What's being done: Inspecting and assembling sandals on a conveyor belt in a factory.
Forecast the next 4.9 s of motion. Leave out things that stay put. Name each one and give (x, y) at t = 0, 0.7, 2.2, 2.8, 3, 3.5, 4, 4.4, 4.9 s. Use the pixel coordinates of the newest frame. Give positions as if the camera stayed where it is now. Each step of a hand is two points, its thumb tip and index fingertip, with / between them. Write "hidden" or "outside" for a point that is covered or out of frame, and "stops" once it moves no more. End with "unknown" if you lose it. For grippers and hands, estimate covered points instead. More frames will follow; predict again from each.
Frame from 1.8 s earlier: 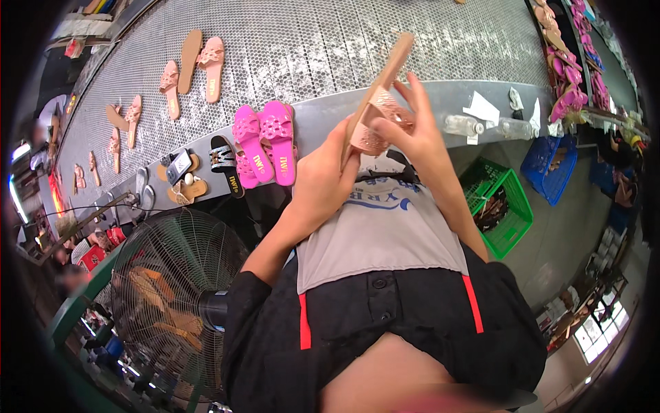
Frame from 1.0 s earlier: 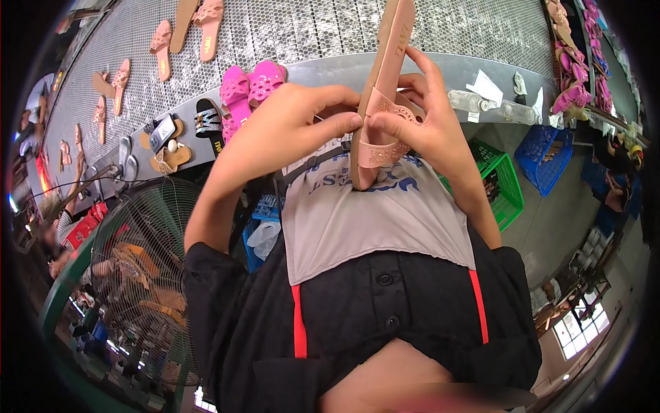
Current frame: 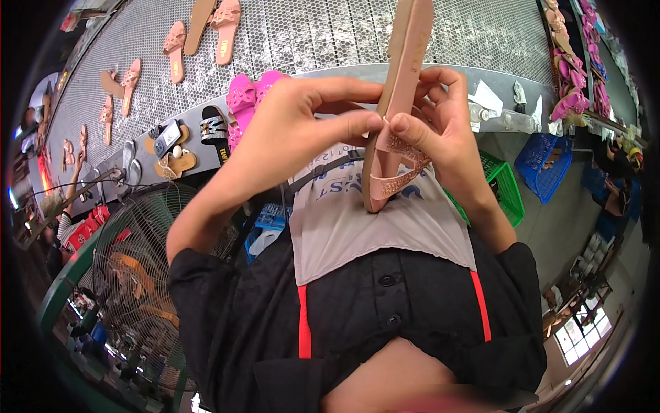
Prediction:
light pink slide sandal: (397, 108) (363, 109) outside outside stops
light pink slide sandal: (226, 29) (226, 29) (226, 29) (251, 13) outside (436, 28) (417, 14) outside outside
light pink slide sandal: (199, 25) (199, 25) (199, 25) (199, 25) (199, 25) (199, 25) (199, 25) (199, 25) (241, 1)
left hand: (377, 119)/(383, 90) (342, 79)/(370, 86) (292, 55)/(294, 53) (260, 18)/(246, 11) (299, 19)/(285, 20) (384, 58)/(330, 22) (410, 39)/(380, 15) (353, 26)/(335, 22) (245, 32)/(230, 16)
right hand: (397, 119)/(418, 70) (365, 138)/(346, 134) outside (332, 59)/(333, 45) (327, 58)/(331, 30) (387, 93)/(372, 58) (413, 58)/(388, 50) (373, 11)/(364, 4) outside

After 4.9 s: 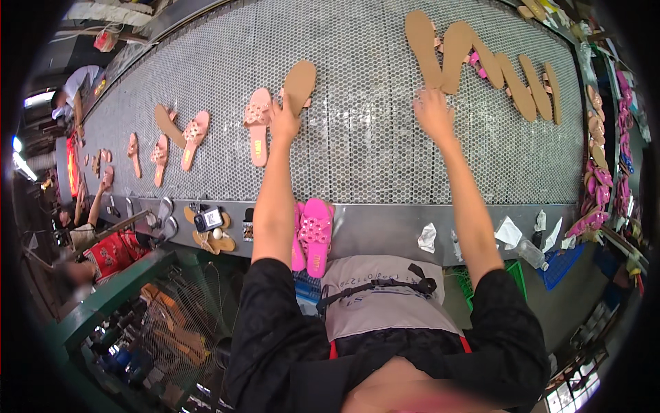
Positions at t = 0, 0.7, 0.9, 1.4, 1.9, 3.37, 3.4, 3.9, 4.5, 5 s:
light pink slide sandal: (455, 57) (485, 63) stops
light pink slide sandal: (296, 93) (416, 274) (400, 320) (375, 355) (366, 349) (398, 66) (401, 60) (410, 60) stops
light pink slide sandal: (258, 125) (258, 125) (258, 125) (258, 125) (258, 125) (258, 125) (258, 125) (301, 125) (344, 294) (335, 348)
left hand: (297, 124)/(283, 102) (392, 297)/(399, 260) (379, 339)/(390, 305) (359, 367)/(374, 333) (352, 368)/(368, 329) (313, 165)/(304, 151) (313, 160)/(303, 146) (313, 146)/(288, 130) (342, 262)/(314, 219) (327, 318)/(334, 263)
right hand: (411, 107)/(416, 96) (440, 255)/(434, 214) (416, 296)/(433, 249) (396, 341)/(427, 296) (373, 360)/(392, 316) (396, 122)/(400, 95) (401, 111)/(405, 87) (380, 178)/(388, 160) (351, 283)/(361, 244) (357, 330)/(349, 295)

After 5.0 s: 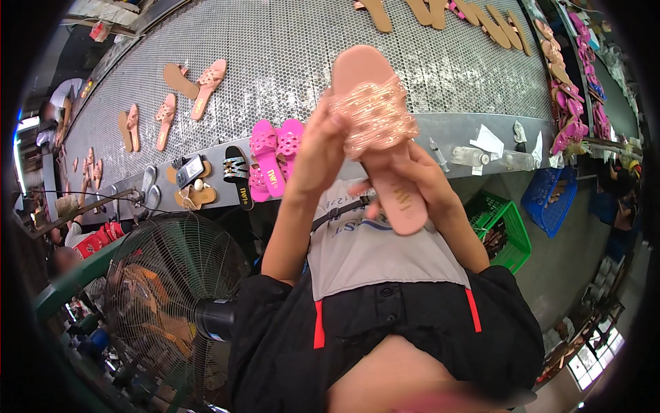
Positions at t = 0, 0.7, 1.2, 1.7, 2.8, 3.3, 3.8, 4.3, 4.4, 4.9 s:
light pink slide sandal: (378, 139) (436, 89) (534, 39) (495, 25) (421, 77) (419, 95) (395, 97) (353, 116) (351, 115) (391, 131)
magenta slide sandal: (465, 12) (465, 12) (465, 12) (452, 3) outside hidden hidden hidden hidden hidden
light pink slide sandal: (492, 26) (492, 26) (492, 26) (480, 26) (310, 2) stops
light pink slide sandal: (505, 27) (505, 27) (505, 27) (479, 15) outside outside hidden hidden hidden hidden
light pink slide sandal: (520, 32) (520, 32) (520, 32) (486, 2) outside outside hidden hidden hidden hidden
clear glue syringe: (438, 155) (438, 155) (438, 155) (438, 155) (438, 155) (438, 155) (438, 146) (438, 137) (438, 138) (481, 154)
left hand: (357, 117)/(350, 82) (385, 85)/(383, 87) (300, 151)/(299, 150) (342, 108)/(340, 119) (415, 73)/(395, 48) (411, 99)/(389, 56) (376, 101)/(373, 78) (312, 92)/(356, 71) (315, 92)/(353, 68) (379, 163)/(340, 91)
right hand: (392, 157)/(370, 131) (441, 114)/(433, 101) (528, 53)/(533, 52) (494, 44)/(494, 36) (441, 119)/(419, 102) (436, 142)/(412, 125) (435, 120)/(429, 107) (436, 140)/(439, 133) (432, 133)/(430, 127) (468, 145)/(454, 126)

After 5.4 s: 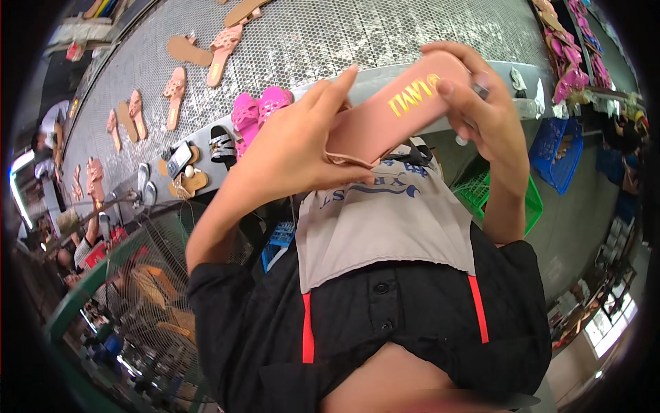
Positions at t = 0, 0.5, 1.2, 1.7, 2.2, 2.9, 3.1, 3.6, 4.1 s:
light pink slide sandal: (387, 116) (313, 115) (307, 115) (300, 109) (290, 104) stops
clear glue syringe: (473, 108) (426, 94) (418, 86) (404, 147) (361, 103) (353, 109) stops
left hand: (366, 178)/(354, 78) (336, 139)/(315, 105) (327, 130)/(297, 107) (318, 109)/(296, 96) (318, 111)/(288, 95) (320, 115)/(286, 98) stops
right hand: (442, 85)/(428, 57) (416, 75)/(417, 69) (409, 81)/(405, 67) (403, 131)/(385, 112) (371, 124)/(354, 85) (365, 121)/(343, 93) (363, 122)/(340, 95) (364, 122)/(344, 97) (367, 125)/(347, 100)

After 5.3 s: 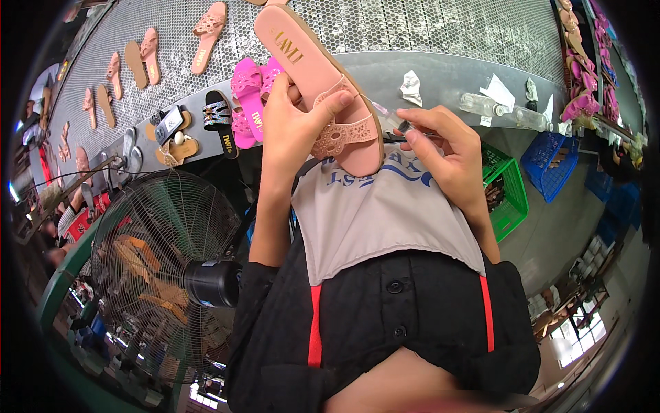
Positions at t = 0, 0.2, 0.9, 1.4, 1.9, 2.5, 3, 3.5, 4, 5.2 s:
light pink slide sandal: (322, 91) (321, 92) (322, 92) (327, 90) (329, 88) (327, 92) (327, 96) (313, 104) (314, 104) (321, 100)
clear glue syringe: (404, 125) (402, 126) (393, 123) (397, 122) (400, 125) (404, 129) (410, 138) (410, 150) stops
left hand: (346, 94)/(319, 75) (346, 94)/(317, 76) (347, 95)/(317, 80) (352, 94)/(321, 74) (355, 91)/(323, 72) (351, 96)/(321, 76) (351, 99)/(322, 82) (327, 98)/(303, 88) (330, 97)/(301, 88) (341, 96)/(308, 90)

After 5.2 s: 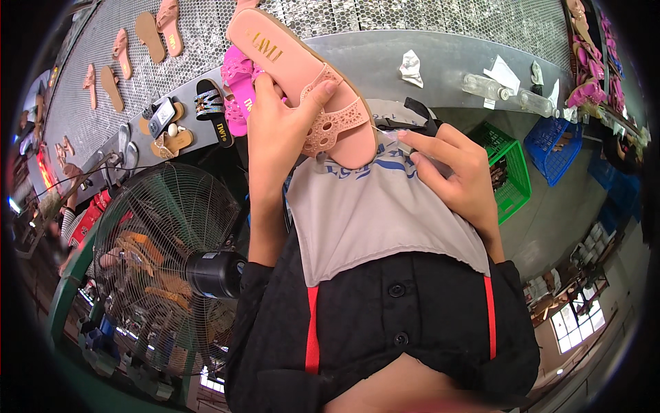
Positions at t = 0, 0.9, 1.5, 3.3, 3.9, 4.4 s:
light pink slide sandal: (306, 89) (307, 87) (258, 80) (222, 93) stops
light pink slide sandal: outside outside outside (400, 4) (346, 63) (319, 109)
clear glue syringe: (404, 145) (415, 138) (437, 77) hidden hidden (432, 115)
left hand: (326, 85)/(292, 78) (321, 71)/(301, 69) (267, 71)/(248, 74) (359, 29)/outside (297, 109)/(281, 56) (242, 64)/(221, 19)
right hand: (420, 161)/(407, 137) (438, 149)/(428, 125) (440, 78)/(452, 68) (412, 43)/outside (427, 126)/(476, 54) (392, 186)/(380, 141)

